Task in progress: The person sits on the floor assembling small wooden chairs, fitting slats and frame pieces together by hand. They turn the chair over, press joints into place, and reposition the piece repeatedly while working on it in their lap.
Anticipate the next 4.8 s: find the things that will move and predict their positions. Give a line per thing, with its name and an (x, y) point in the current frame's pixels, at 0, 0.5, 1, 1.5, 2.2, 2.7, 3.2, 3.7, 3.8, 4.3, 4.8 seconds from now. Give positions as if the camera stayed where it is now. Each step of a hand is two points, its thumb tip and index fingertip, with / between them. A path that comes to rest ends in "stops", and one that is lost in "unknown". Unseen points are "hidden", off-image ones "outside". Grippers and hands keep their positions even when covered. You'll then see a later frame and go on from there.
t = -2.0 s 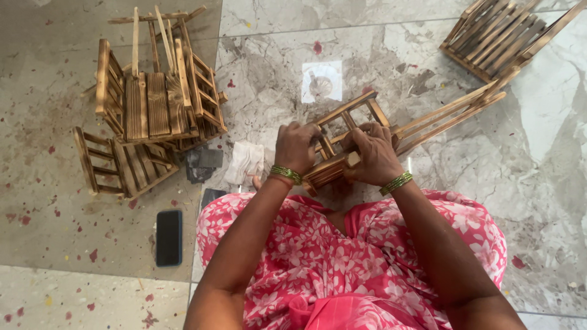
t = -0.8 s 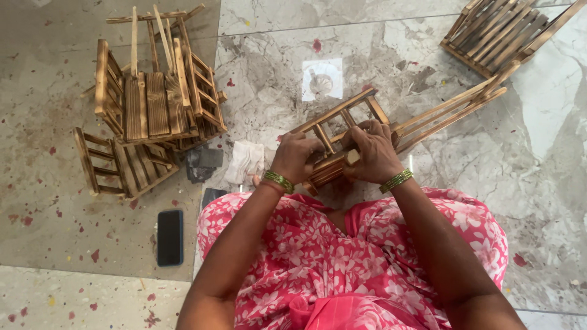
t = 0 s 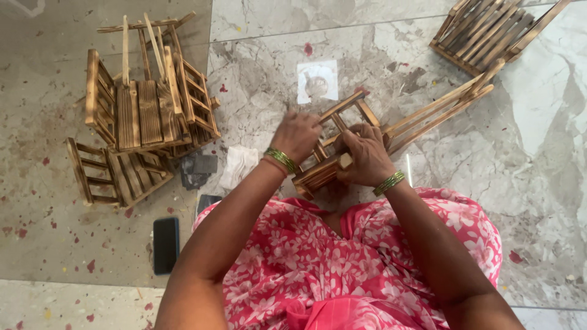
small wooden cart frame with slatted sides and long poles: (345, 141) (344, 141) (342, 135) (346, 138) (345, 133) (349, 137) (340, 107) (353, 123) (352, 126) (346, 130) (346, 132)
small dark piece of sandpaper: hidden hidden (331, 147) (374, 133) (395, 117) (401, 120) (394, 118) (406, 111) (404, 111) (396, 116) (379, 127)
left hand: (316, 130)/(319, 130) (304, 149)/(303, 148) (328, 147)/(326, 136) (320, 156)/(285, 128) (321, 141)/(303, 122) (311, 118)/(306, 127) (315, 131)/(315, 134) (390, 149)/(388, 148) (399, 157)/(397, 158) (316, 134)/(278, 138) (329, 115)/(322, 116)
right hand: (339, 167)/(340, 148) (339, 164)/(336, 131) (334, 163)/(333, 139) (373, 132)/(374, 129) (396, 123)/(392, 119) (403, 126)/(397, 122) (397, 123)/(391, 117) (406, 119)/(406, 116) (406, 120)/(408, 114) (395, 127)/(402, 123) (382, 134)/(377, 130)

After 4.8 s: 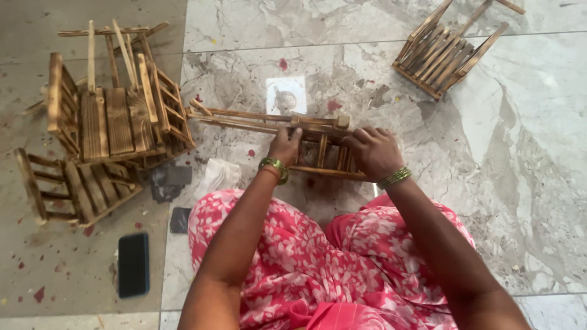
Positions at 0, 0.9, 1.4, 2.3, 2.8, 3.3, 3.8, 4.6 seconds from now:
small wooden cart frame with slatted sides and long poles: (319, 143) (334, 148) (335, 144) stops
small dark piece of sandpaper: (349, 138) (378, 161) (374, 162) (374, 182) (373, 179) (384, 170) (389, 162) (376, 186)
left hand: (303, 126)/(295, 128) (341, 150)/(346, 150) (337, 149)/(342, 145) (347, 154)/(345, 149) (349, 156)/(347, 151) (352, 161)/(352, 148) (347, 153)/(346, 146) (353, 158)/(351, 149)
right hand: (353, 144)/(348, 140) (388, 169)/(379, 164) (378, 164)/(372, 162) (380, 178)/(370, 178) (380, 169)/(372, 173) (391, 174)/(380, 169) (395, 165)/(385, 166) (376, 186)/(370, 183)

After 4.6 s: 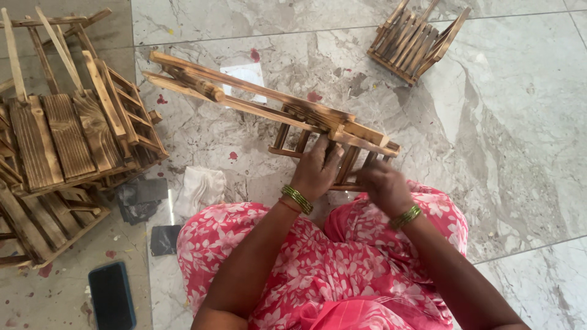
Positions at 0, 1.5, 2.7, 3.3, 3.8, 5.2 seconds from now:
small wooden cart frame with slatted sides and long poles: (323, 137) (317, 132) (304, 132) (303, 126) (304, 127) (301, 130)
small dark piece of sandpaper: (361, 174) (355, 156) hidden hidden hidden hidden
left hand: (340, 150)/(336, 140) (323, 137)/(321, 127) (293, 124)/(297, 131) (292, 120)/(294, 128) (293, 123)/(295, 129) (286, 126)/(290, 131)
right hand: (362, 174)/(356, 172) (358, 159)/(356, 157) (324, 129)/(321, 123) (308, 134)/(306, 135) (309, 138)/(305, 137) (312, 144)/(311, 143)

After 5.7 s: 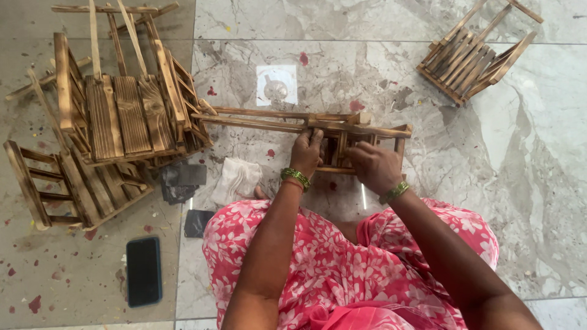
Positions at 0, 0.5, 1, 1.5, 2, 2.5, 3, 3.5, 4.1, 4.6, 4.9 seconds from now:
small wooden cart frame with slatted sides and long poles: (336, 138) (336, 137) (336, 137) (336, 137) (337, 136) (337, 136) (336, 136) (338, 136) (355, 138) stops
left hand: (321, 131)/(324, 137) (322, 131)/(324, 137) (322, 131)/(325, 135) (323, 130)/(326, 135) (325, 130)/(327, 135) (324, 129)/(326, 136) (324, 129)/(327, 136) (326, 129)/(330, 133) (361, 141)/(361, 132) (366, 145)/(367, 140) (367, 147)/(367, 140)
right hand: (347, 152)/(346, 152) (343, 155)/(342, 156) (346, 154)/(343, 155) (344, 153)/(342, 153) (344, 153)/(343, 154) (344, 149)/(343, 150) (343, 144)/(342, 147) (347, 149)/(346, 147) (376, 156)/(370, 160) (385, 152)/(385, 156) (374, 176)/(370, 175)

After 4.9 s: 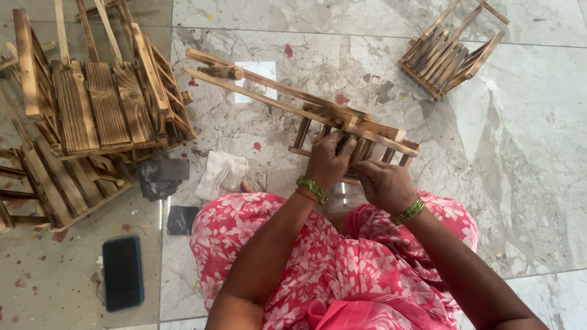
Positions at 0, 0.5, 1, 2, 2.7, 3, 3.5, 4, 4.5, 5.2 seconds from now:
right hand: (359, 168)/(355, 167) (363, 164)/(359, 164) (366, 151)/(362, 153) (370, 147)/(367, 144) (358, 166)/(355, 167) (359, 163)/(357, 164) (357, 167)/(354, 171) (360, 168)/(358, 171) (368, 156)/(364, 157) (358, 173)/(354, 168)

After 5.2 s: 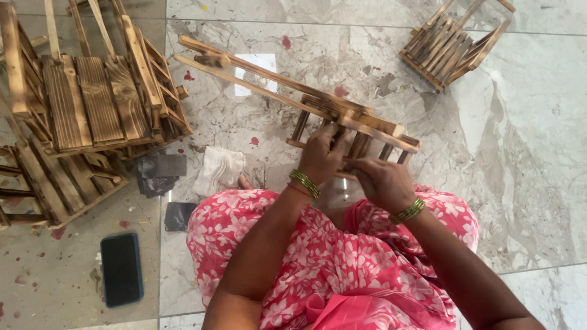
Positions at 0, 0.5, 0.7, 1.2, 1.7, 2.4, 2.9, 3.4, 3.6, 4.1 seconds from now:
small wooden cart frame with slatted sides and long poles: (341, 127) (322, 128) (314, 132) (307, 123) (298, 120) (300, 122) stops
small dark piece of sandpaper: hidden (389, 148) (369, 153) (361, 132) (358, 130) (352, 143) (359, 136) (348, 146) (341, 157) (359, 137)
left hand: (349, 133)/(345, 133) (297, 112)/(291, 121) (291, 120)/(272, 103) (317, 161)/(310, 152) (319, 164)/(311, 151) (322, 167)/(325, 164) (321, 166)/(326, 161) stops
right hand: (358, 168)/(354, 163) (385, 149)/(385, 145) (368, 153)/(366, 151) (359, 135)/(356, 128) (357, 135)/(355, 127) (354, 150)/(349, 143) (358, 141)/(353, 135) (352, 149)/(347, 144) (346, 159)/(340, 154) (357, 144)/(352, 138)

